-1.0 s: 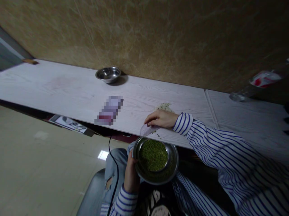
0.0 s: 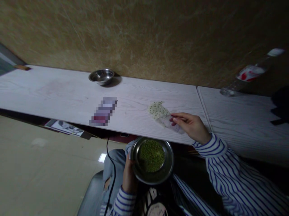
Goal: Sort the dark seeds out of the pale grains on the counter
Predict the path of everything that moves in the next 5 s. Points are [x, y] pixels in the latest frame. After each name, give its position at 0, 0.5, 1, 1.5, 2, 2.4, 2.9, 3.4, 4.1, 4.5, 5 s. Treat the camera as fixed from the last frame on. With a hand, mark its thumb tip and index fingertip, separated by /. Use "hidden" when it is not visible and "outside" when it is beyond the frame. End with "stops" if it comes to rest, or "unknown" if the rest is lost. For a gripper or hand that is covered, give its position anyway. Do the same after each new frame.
steel bowl of green mung beans: [152, 160] [158, 161] [158, 160] [159, 158] stops
clear plastic protractor: [173, 124] [179, 127] [167, 119] [176, 107] [180, 115] [175, 115] [178, 115] [179, 122] [177, 126] [181, 127] [179, 129]
left hand: [134, 155]/[136, 149] [140, 154]/[142, 148] [142, 152]/[143, 147] [142, 149]/[144, 145] [144, 149]/[145, 145] [143, 150]/[143, 147] [143, 150]/[144, 146] [144, 150]/[146, 145] unknown
right hand: [169, 119]/[167, 116] [177, 123]/[176, 120] [170, 118]/[163, 117] [176, 104]/[173, 102] [179, 112]/[181, 110] [171, 111]/[172, 109] [175, 112]/[174, 110] [179, 119]/[175, 117] [177, 122]/[174, 121] [180, 124]/[178, 122] [179, 124]/[175, 122]

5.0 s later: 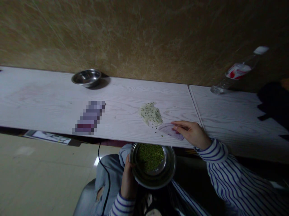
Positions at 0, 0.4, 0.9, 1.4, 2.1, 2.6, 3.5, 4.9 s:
clear plastic protractor: [172, 131] [168, 131] [172, 129] [172, 129] [172, 131] [169, 129] [170, 127] [166, 123]
right hand: [171, 127]/[168, 125] [168, 127]/[164, 125] [172, 125]/[168, 123] [172, 123]/[168, 121] [171, 126]/[167, 125] [169, 124]/[166, 122] [168, 122]/[165, 120] [165, 119]/[160, 116]

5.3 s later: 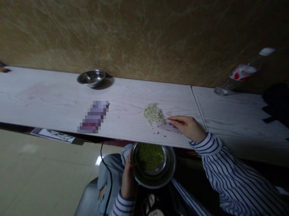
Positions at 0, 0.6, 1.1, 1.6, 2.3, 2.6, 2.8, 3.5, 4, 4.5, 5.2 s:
clear plastic protractor: [169, 126] [175, 125] [172, 125] [174, 128] [169, 130] [167, 128] [166, 130] [176, 128] [170, 128] [169, 130] [164, 129]
right hand: [169, 121]/[164, 119] [173, 119]/[170, 117] [170, 119]/[166, 117] [173, 122]/[168, 120] [169, 125]/[166, 123] [168, 124]/[164, 122] [166, 126]/[162, 124] [173, 122]/[170, 120] [168, 123]/[164, 121] [167, 125]/[164, 123] [164, 125]/[159, 122]

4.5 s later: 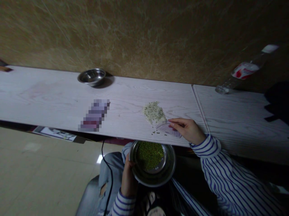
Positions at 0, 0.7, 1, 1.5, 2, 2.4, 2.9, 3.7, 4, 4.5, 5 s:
steel bowl of green mung beans: [153, 163] [148, 163] [146, 163] [148, 164] [149, 164] stops
clear plastic protractor: [169, 129] [164, 127] [163, 127] [172, 124] [173, 127] [172, 126] [166, 126] [169, 128] [166, 124] [166, 119] [180, 121]
left hand: [136, 158]/[136, 152] [130, 157]/[132, 150] [128, 160]/[129, 152] [130, 159]/[130, 152] [130, 159]/[132, 151] [130, 159]/[133, 150] [130, 160]/[132, 148] [130, 159]/[132, 150] [130, 159]/[132, 149] stops
right hand: [167, 124]/[164, 122] [164, 123]/[159, 121] [163, 123]/[158, 120] [169, 119]/[166, 117] [170, 120]/[168, 119] [169, 120]/[167, 119] [165, 121]/[161, 119] [170, 124]/[164, 123] [167, 121]/[162, 119] [165, 115]/[160, 113] [179, 115]/[177, 114]

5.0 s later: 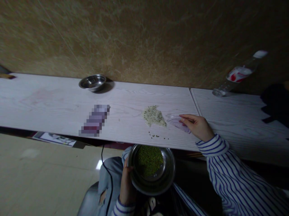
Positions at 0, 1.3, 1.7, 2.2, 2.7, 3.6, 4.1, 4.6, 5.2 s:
clear plastic protractor: [179, 124] [176, 131] [172, 131] [176, 129] [173, 130] [173, 125] [179, 127] [179, 129] [177, 132]
right hand: [177, 119]/[176, 117] [173, 125]/[171, 124] [171, 126]/[167, 124] [174, 123]/[171, 122] [173, 125]/[168, 123] [171, 120]/[167, 119] [177, 122]/[174, 121] [176, 124]/[174, 123] [174, 127]/[172, 126]

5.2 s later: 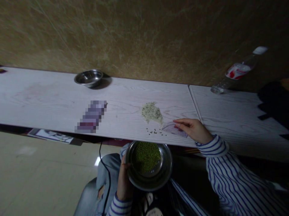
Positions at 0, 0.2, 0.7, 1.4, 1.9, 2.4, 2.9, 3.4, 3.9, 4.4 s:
steel bowl of green mung beans: [149, 165] [148, 165] [149, 165] [152, 161] [149, 163] [150, 163] [151, 164] [147, 170] [151, 166] [147, 157]
clear plastic protractor: [175, 129] [173, 126] [173, 122] [166, 132] [155, 123] [157, 125] [151, 139] [174, 130] [186, 123] [181, 117]
left hand: [131, 160]/[132, 152] [130, 160]/[132, 153] [130, 160]/[132, 151] [135, 162]/[135, 152] [130, 162]/[132, 152] [130, 161]/[132, 152] [134, 163]/[135, 149] [130, 172]/[131, 161] [132, 166]/[133, 155] [133, 158]/[131, 149]
right hand: [172, 124]/[170, 123] [171, 122]/[169, 121] [172, 118]/[168, 116] [165, 126]/[164, 125] [155, 120]/[151, 118] [156, 121]/[151, 120] [153, 135]/[147, 134] [170, 123]/[168, 120] [186, 119]/[185, 115] [183, 117]/[182, 110]

